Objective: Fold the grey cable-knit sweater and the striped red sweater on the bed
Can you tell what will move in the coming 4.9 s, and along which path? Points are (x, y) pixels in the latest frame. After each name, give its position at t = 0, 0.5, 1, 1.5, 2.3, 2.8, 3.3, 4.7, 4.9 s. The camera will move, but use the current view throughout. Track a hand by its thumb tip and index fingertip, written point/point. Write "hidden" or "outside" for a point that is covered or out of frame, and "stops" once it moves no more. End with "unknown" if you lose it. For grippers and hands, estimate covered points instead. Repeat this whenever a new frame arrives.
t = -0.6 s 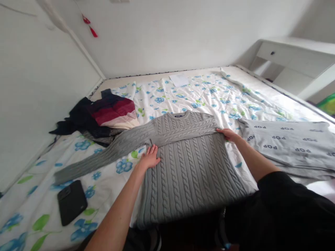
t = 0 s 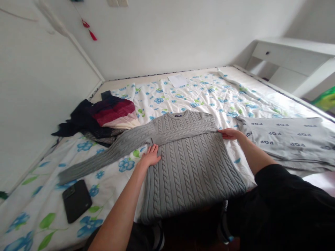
grey cable-knit sweater: (186, 158) (185, 159) (187, 160) (190, 166) (190, 165) (192, 164) (194, 166) (191, 162) (190, 161)
right hand: (217, 132)/(218, 132) (218, 148)/(222, 146) (229, 166)/(235, 166) (243, 174)/(251, 179) (236, 176)/(239, 175) (239, 178)/(246, 178) (242, 183)/(256, 184) (240, 174)/(248, 176) (238, 168)/(241, 170)

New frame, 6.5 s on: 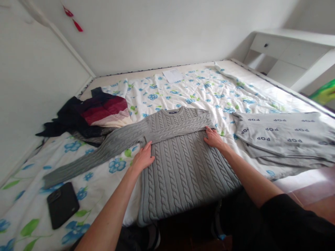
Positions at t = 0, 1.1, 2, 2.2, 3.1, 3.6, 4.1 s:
left hand: (152, 156)/(153, 144) (147, 161)/(153, 154) (147, 164)/(153, 153) stops
right hand: (205, 138)/(204, 132) (198, 131)/(198, 125) (202, 125)/(204, 119) (204, 122)/(209, 118) (197, 114)/(204, 111) (172, 121)/(178, 113) (177, 123)/(178, 117)

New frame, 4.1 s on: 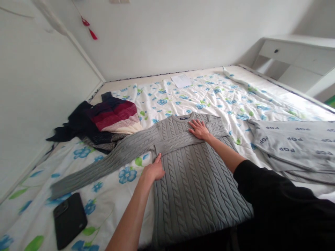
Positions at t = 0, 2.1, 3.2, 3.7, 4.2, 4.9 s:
grey cable-knit sweater: (194, 164) (192, 164) (193, 164) (195, 163) (197, 166) (199, 169)
left hand: (160, 173)/(164, 160) (164, 170)/(164, 158) (163, 171)/(161, 157) (165, 173)/(161, 158) (167, 175)/(162, 158) (157, 171)/(153, 162)
right hand: (189, 129)/(189, 122) (175, 156)/(171, 145) (232, 147)/(233, 145) (241, 156)/(247, 157) (261, 184)/(268, 182) (249, 183)/(254, 180)

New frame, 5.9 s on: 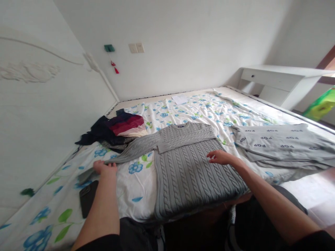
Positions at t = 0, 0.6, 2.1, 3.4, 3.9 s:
right hand: (209, 162)/(206, 159) (207, 168)/(204, 164) (212, 130)/(211, 129) (210, 132)/(209, 131) (211, 134)/(211, 134)

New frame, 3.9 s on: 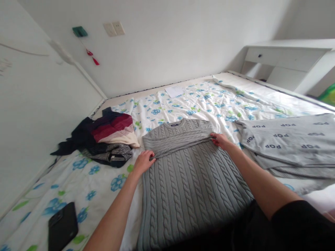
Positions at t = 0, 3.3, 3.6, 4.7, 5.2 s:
grey cable-knit sweater: (185, 168) (186, 168) (186, 168) (188, 176) (187, 177)
left hand: (154, 159)/(153, 158) (152, 156)/(151, 156) (152, 158)/(151, 157) (140, 234)/(134, 230) (155, 215)/(141, 222)

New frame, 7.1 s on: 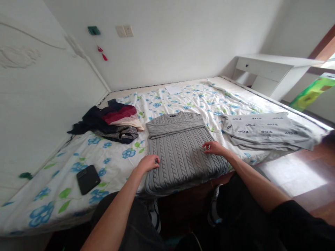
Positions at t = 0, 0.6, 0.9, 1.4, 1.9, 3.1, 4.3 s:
left hand: (157, 166)/(158, 164) (161, 163)/(156, 165) (160, 164)/(157, 166) (159, 169)/(155, 170) (157, 169)/(146, 173) (146, 186)/(139, 183) (155, 151)/(148, 153)
right hand: (205, 152)/(203, 148) (201, 153)/(204, 153) (202, 153)/(204, 154) (202, 153)/(203, 155) (215, 151)/(220, 152) unknown

